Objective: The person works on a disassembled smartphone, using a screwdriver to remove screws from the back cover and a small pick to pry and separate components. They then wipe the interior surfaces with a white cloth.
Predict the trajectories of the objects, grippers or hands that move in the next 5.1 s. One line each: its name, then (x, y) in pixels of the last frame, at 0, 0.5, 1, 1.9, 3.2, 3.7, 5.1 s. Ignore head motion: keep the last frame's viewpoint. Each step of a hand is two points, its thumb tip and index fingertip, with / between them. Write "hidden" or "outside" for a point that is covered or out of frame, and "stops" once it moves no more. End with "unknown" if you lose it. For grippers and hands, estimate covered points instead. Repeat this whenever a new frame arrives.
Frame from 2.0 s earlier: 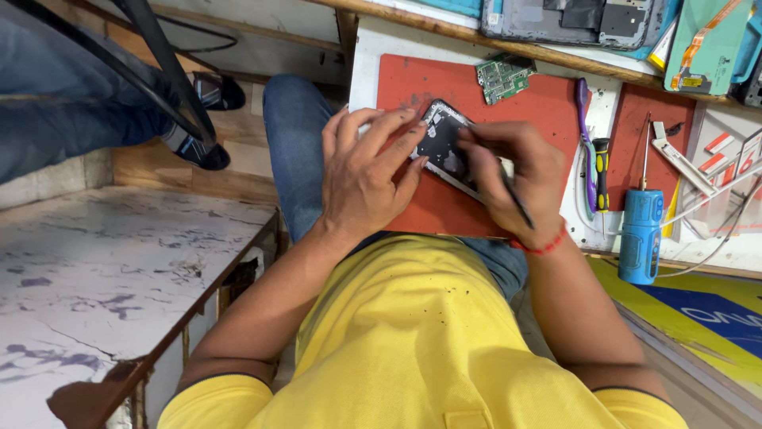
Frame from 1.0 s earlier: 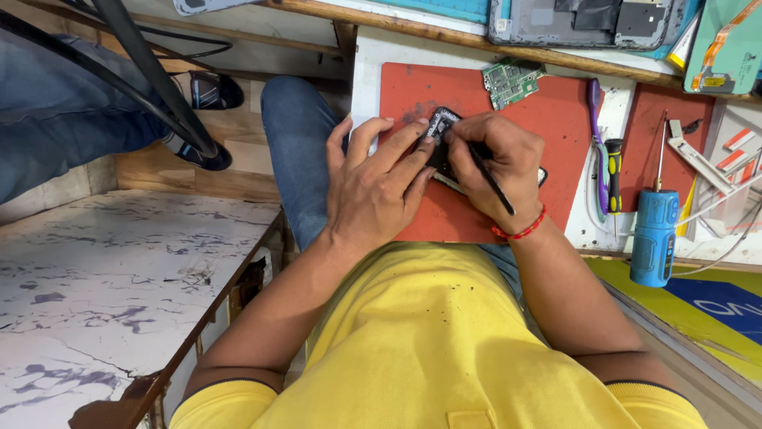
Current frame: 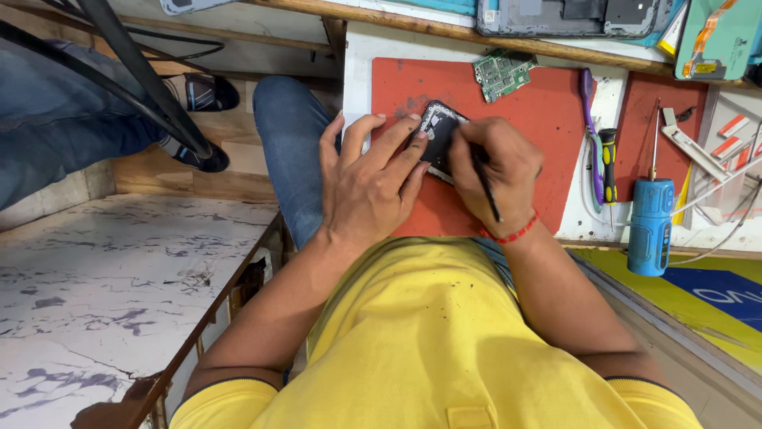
black and silver smartphone frame: (470, 151) (472, 154) (487, 154) (487, 156) (503, 152) stops
black metal tweezers: (482, 180) (500, 189) (564, 236) (552, 213) (503, 185) (485, 184) (567, 186)
left hand: (422, 166)/(421, 138) (423, 167)/(423, 141) (443, 176)/(445, 142) (435, 191)/(464, 112) (448, 198)/(457, 112) (447, 190)/(456, 114) (455, 196)/(461, 127)
right hand: (463, 139)/(469, 140) (485, 149)/(488, 155) (534, 196)/(543, 200) (525, 195)/(542, 175) (482, 154)/(488, 155) (466, 161)/(476, 162) (556, 139)/(561, 150)

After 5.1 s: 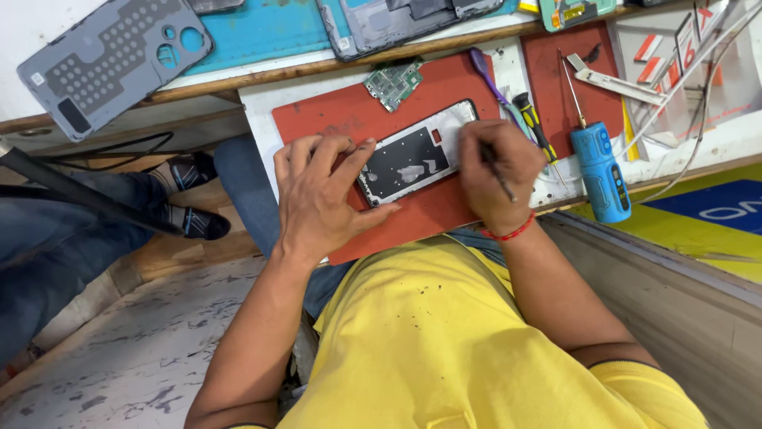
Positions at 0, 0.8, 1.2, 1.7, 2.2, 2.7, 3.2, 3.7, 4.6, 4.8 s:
black and silver smartphone frame: (417, 154) (430, 145) (438, 144) (447, 149) (412, 172) (412, 158) (405, 155) (409, 150) (409, 161) (409, 159)
black metal tweezers: (494, 169) (503, 200) (566, 193) (558, 203) (541, 201) (506, 210) (427, 174) (423, 178) (434, 172) (425, 159)
left hand: (393, 209)/(372, 146) (431, 207)/(424, 172) (425, 177)/(415, 124) (426, 152)/(416, 147) (421, 187)/(413, 176) (426, 218)/(413, 182) (438, 264)/(417, 209) (438, 259)/(412, 212) (442, 262)/(411, 231) (442, 261)/(410, 234)
right hand: (470, 127)/(477, 137) (469, 193)/(477, 191) (537, 165)/(542, 167) (533, 175)/(540, 164) (502, 184)/(517, 169) (467, 185)/(467, 175) (391, 173)/(398, 170) (389, 178)/(393, 174) (389, 162)/(395, 158) (389, 144)/(396, 143)

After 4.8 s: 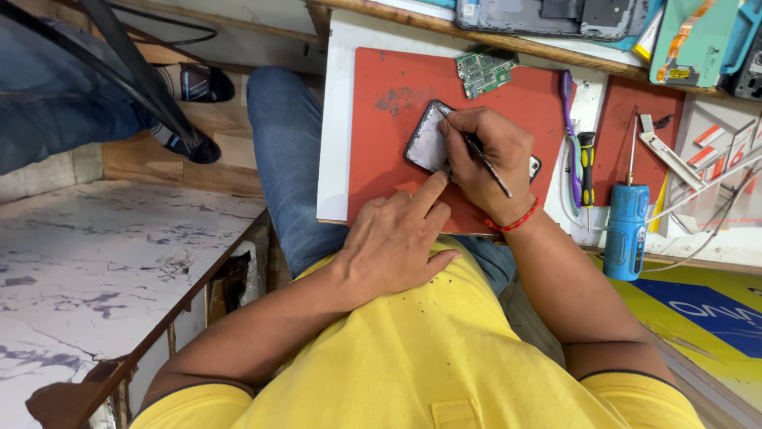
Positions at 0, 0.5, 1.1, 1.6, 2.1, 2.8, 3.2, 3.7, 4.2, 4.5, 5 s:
black and silver smartphone frame: (462, 148) (464, 155) (464, 152) (464, 146) (464, 145) (482, 158) stops
black metal tweezers: (476, 154) (474, 156) (475, 151) (486, 141) (497, 159) (522, 211) (461, 184) (457, 187) (457, 187) (458, 187) (473, 186)
left hand: (453, 259)/(431, 222) (455, 261)/(435, 218) (453, 257)/(432, 221) (450, 257)/(434, 219) (447, 244)/(428, 220) (434, 201)/(438, 113) (421, 196)/(417, 169) (419, 198)/(418, 169) (421, 197)/(417, 172) (420, 198)/(417, 173) (427, 200)/(419, 174)
right hand: (446, 126)/(455, 128) (443, 131)/(450, 130) (439, 131)/(446, 130) (448, 128)/(450, 133) (451, 151)/(455, 151) (497, 180)/(509, 183) (435, 155)/(445, 156) (432, 159)/(442, 159) (432, 161)/(442, 159) (434, 163)/(443, 160) (453, 154)/(461, 157)

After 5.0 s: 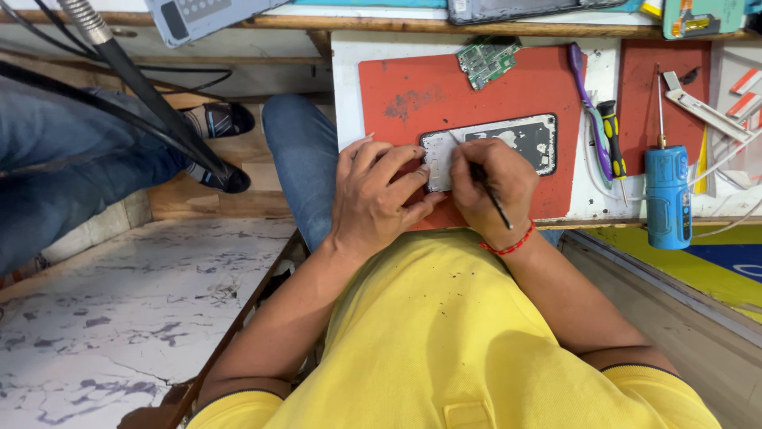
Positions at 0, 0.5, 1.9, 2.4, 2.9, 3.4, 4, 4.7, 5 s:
black and silver smartphone frame: (488, 151) (505, 139) (499, 139) (501, 138) (498, 139) (502, 139) (503, 140) (507, 136) (504, 143)
black metal tweezers: (481, 179) (553, 165) (608, 147) (614, 150) (615, 141) (621, 143) (625, 142) (627, 145) (654, 159)
left hand: (437, 200)/(425, 176) (457, 187)/(454, 140) (463, 190)/(462, 120) (462, 189)/(464, 118) (462, 189)/(463, 119) (463, 189)/(465, 117) (463, 188)/(464, 116) (465, 189)/(466, 118) (467, 195)/(466, 119)
right hand: (457, 151)/(463, 152) (506, 129)/(510, 134) (569, 115)/(576, 126) (571, 119)/(577, 132) (572, 115)/(578, 129) (568, 115)/(571, 122) (574, 110)/(578, 121) (579, 120)/(581, 132) (592, 131)/(599, 141)

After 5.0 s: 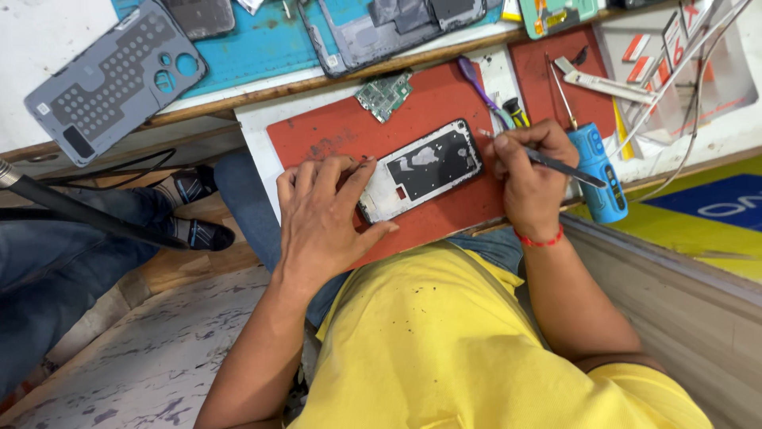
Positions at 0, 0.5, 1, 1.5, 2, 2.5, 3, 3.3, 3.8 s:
black and silver smartphone frame: (418, 172) (416, 162) (422, 160) (419, 164) (423, 161) (423, 162) (415, 171) (401, 171) (395, 163)
black metal tweezers: (548, 162) (503, 215) (500, 166) (490, 153) (591, 136) (546, 110) stops
left hand: (396, 230)/(371, 162) (425, 226)/(418, 220) (448, 202)/(419, 130) (443, 202)/(423, 135) (444, 196)/(419, 134) (423, 205)/(404, 151) (400, 212)/(374, 169) (377, 221)/(359, 181) (377, 218)/(355, 179)
right hand: (503, 135)/(512, 143) (466, 216)/(472, 214) (473, 140)/(485, 141) (465, 140)/(472, 140) (586, 120)/(579, 109) (556, 112)/(547, 94) (540, 135)/(550, 129) (569, 165)/(597, 133) (628, 140)/(642, 128)

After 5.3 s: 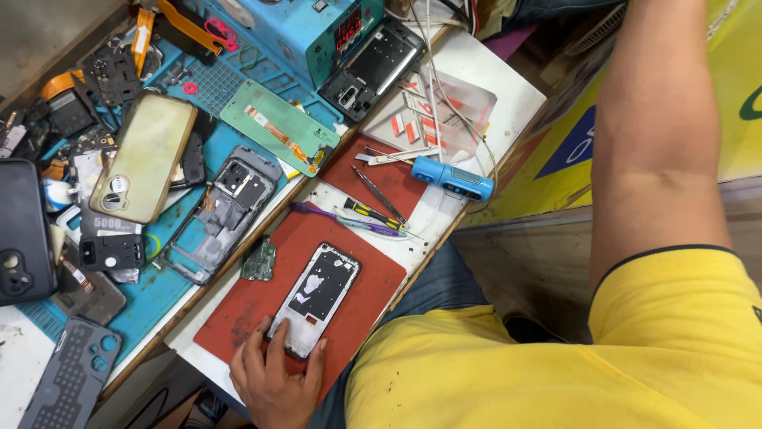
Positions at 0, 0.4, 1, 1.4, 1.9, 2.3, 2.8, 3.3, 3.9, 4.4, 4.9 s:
black and silver smartphone frame: (314, 299) (322, 300) (326, 302) (323, 299) (322, 289) (314, 284) (316, 285) (313, 283) (332, 286) (311, 271) (359, 237)
left hand: (320, 346)/(283, 326) (327, 342)/(291, 323) (332, 342)/(296, 322) (330, 341)/(294, 320) (323, 333)/(288, 315) (322, 329)/(284, 311) (323, 328)/(285, 310) (323, 328)/(284, 311) (343, 325)/(307, 311) (322, 304)/(285, 282) (350, 317)/(307, 299)

